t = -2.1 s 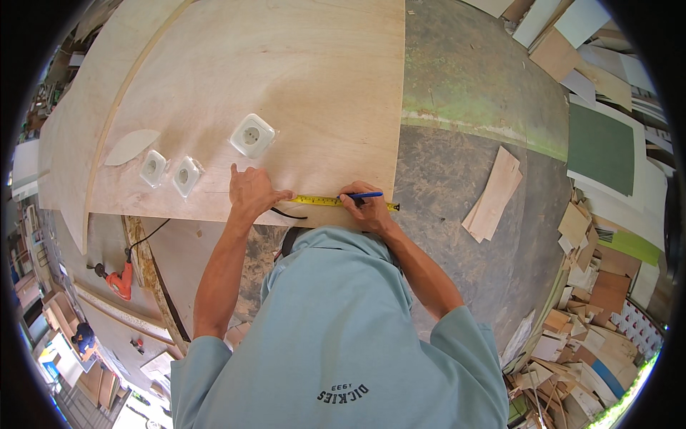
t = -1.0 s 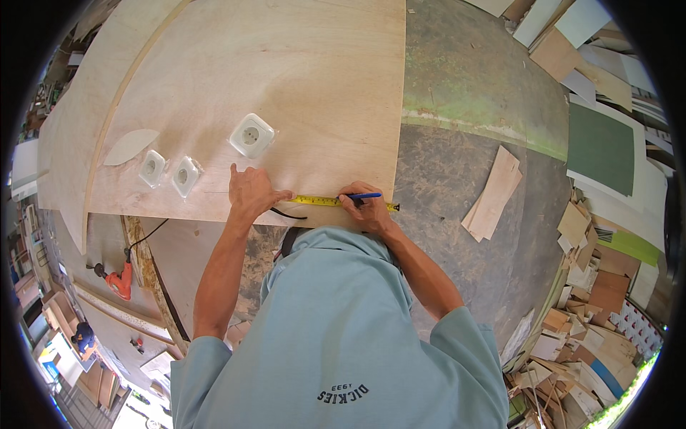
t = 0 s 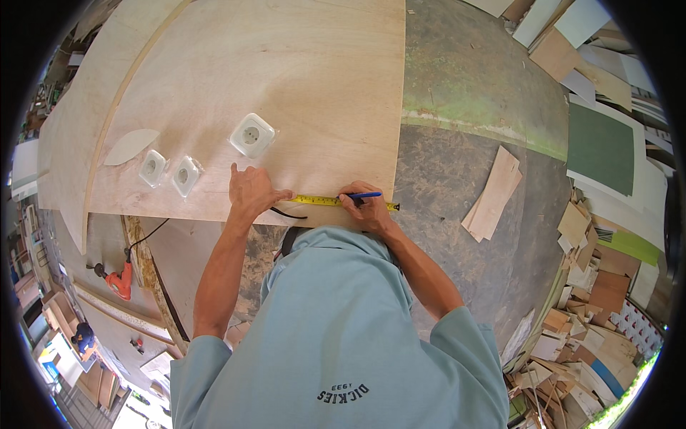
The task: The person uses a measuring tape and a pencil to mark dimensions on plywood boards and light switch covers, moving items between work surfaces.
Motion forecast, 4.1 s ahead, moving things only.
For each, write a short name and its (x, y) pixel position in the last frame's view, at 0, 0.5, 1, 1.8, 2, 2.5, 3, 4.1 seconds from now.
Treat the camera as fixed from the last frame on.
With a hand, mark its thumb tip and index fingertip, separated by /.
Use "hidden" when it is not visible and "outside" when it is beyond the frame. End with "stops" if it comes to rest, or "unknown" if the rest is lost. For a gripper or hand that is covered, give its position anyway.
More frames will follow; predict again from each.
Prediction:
blue pen: (362, 195) (362, 194) (362, 194) (362, 194) (362, 194) (362, 194) (363, 193) (347, 187)

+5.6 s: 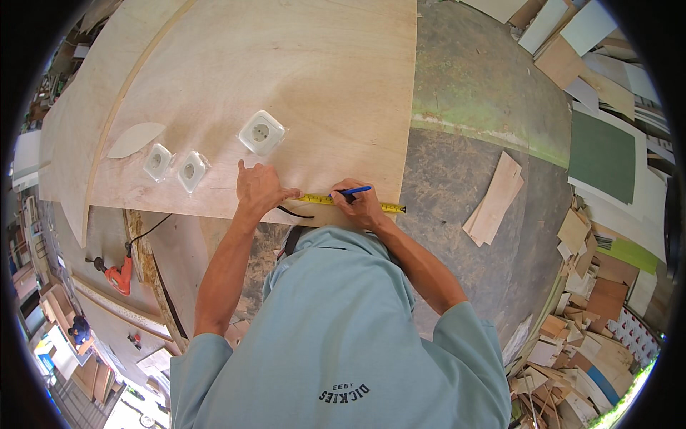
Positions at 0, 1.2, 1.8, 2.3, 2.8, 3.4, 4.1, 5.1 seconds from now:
yellow and black tape measure: (316, 198) (321, 200) (317, 199) (317, 199) (317, 199) (317, 199) (317, 199) (246, 147)
blue pen: (353, 191) (394, 181) (357, 190) (355, 191) (355, 191) (354, 191) (354, 191) (499, 189)
left hand: (302, 196)/(269, 189) (300, 194)/(269, 192) (302, 196)/(270, 189) (301, 194)/(269, 192) (301, 194)/(269, 191) (301, 196)/(270, 189) (302, 195)/(269, 190) (232, 169)/(231, 179)
right hand: (334, 193)/(334, 193) (372, 178)/(368, 180) (336, 194)/(336, 195) (335, 196)/(335, 195) (334, 195)/(334, 195) (335, 196)/(335, 195) (335, 195)/(335, 195) (474, 169)/(468, 153)

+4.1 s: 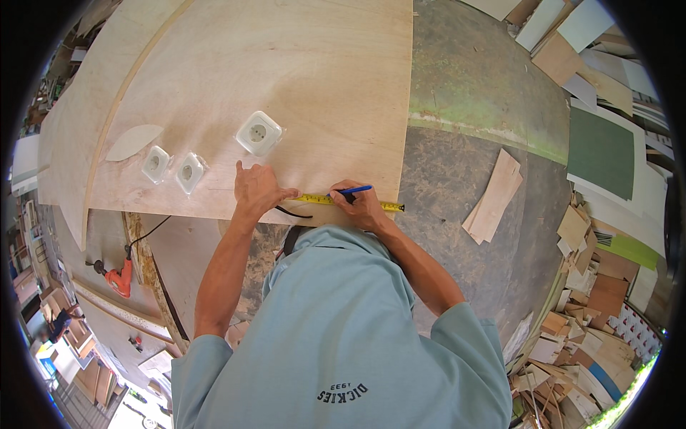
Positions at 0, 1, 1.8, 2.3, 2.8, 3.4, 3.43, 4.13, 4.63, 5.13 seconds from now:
yellow and black tape measure: (315, 198) (243, 147) (206, 149) (209, 155) (226, 152) (241, 172) (240, 172) (242, 177) (289, 199) (286, 198)
blue pen: (352, 190) (497, 185) (379, 189) (383, 196) (376, 192) (376, 192) (376, 192) (377, 192) (367, 196) (374, 164)
white square power socket: (258, 133) (258, 133) (358, 194) (368, 204) (364, 203) (364, 201) (365, 201) (365, 202) (364, 203) (370, 171)
left hand: (299, 194)/(267, 190) (230, 170)/(229, 180) (213, 170)/(221, 173) (214, 168)/(222, 171) (225, 166)/(228, 171) (247, 164)/(242, 158) (248, 164)/(242, 158) (252, 171)/(243, 160) (297, 201)/(298, 189) (293, 201)/(294, 189)
right hand: (332, 194)/(332, 194) (472, 166)/(465, 150) (364, 214)/(369, 175) (380, 225)/(376, 187) (377, 224)/(374, 184) (377, 225)/(375, 183) (377, 225)/(375, 183) (377, 225)/(377, 179) (359, 218)/(368, 180) (371, 195)/(382, 151)

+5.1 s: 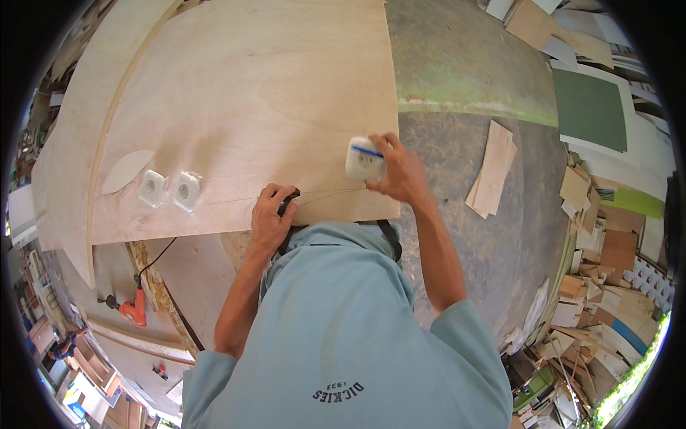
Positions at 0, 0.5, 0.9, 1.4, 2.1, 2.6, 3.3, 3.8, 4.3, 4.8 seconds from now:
yellow and black tape measure: (286, 201) (300, 206) (312, 215) (299, 196) (297, 199) stops
blue pen: (369, 152) (359, 170) (340, 195) (375, 176) (341, 215) stops
white square power socket: (366, 160) (362, 124) stops
left hand: (294, 202)/(293, 190) (308, 212)/(314, 198) (320, 219)/(323, 208) (268, 198)/(261, 199) (254, 200)/(244, 202) (261, 200)/(241, 203) stops
right hand: (371, 184)/(374, 139) (337, 187)/(348, 163) (327, 209)/(329, 202) (372, 186)/(376, 186) (348, 207)/(345, 196) stops

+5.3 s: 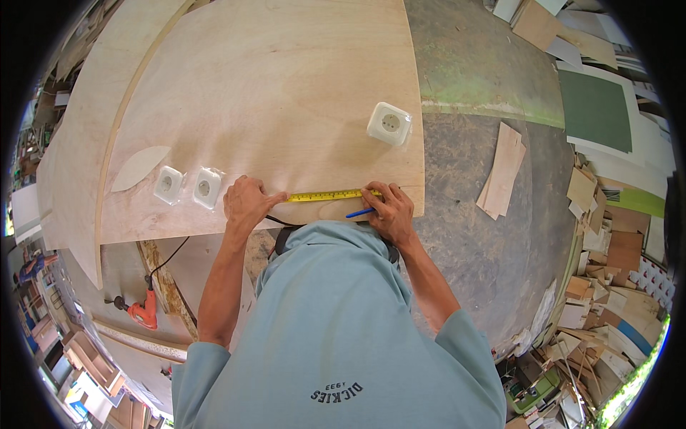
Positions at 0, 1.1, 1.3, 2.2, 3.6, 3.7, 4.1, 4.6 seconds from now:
yellow and black tape measure: (315, 196) (316, 196) (315, 196) (309, 197) (311, 196) (312, 196) (260, 151) (208, 119)
blue pen: (362, 212) (358, 204) (359, 201) (345, 190) (350, 189) (370, 178) (473, 186) (435, 198)
left hand: (285, 198)/(259, 203) (285, 197)/(259, 203) (284, 196)/(259, 202) (287, 197)/(262, 201) (287, 196)/(262, 200) (284, 197)/(260, 200) (234, 164)/(231, 172) (220, 98)/(207, 108)
right hand: (371, 207)/(366, 193) (369, 208)/(364, 191) (359, 202)/(357, 183) (326, 193)/(325, 191) (328, 189)/(326, 188) (350, 173)/(345, 175) (471, 172)/(459, 166) (422, 189)/(409, 199)

